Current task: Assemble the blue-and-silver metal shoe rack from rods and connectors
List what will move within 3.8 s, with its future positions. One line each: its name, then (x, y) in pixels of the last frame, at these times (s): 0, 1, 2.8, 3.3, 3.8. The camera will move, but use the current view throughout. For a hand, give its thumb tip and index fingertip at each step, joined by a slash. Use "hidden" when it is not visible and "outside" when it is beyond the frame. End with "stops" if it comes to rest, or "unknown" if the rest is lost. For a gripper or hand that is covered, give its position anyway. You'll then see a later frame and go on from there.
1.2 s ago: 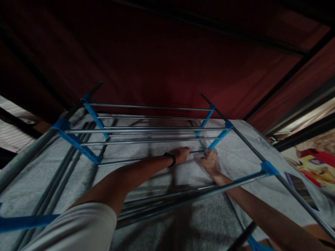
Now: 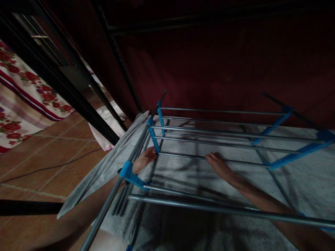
blue-and-silver shoe rack frame: (215, 150) hidden (218, 151) (207, 151) (214, 152)

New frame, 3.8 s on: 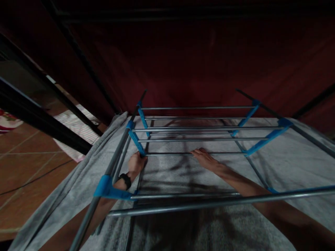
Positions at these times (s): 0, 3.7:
blue-and-silver shoe rack frame: (196, 148) (204, 158)
left hand: (145, 157)/(146, 156) outside
right hand: (197, 156)/(190, 156) (263, 238)/(248, 224)

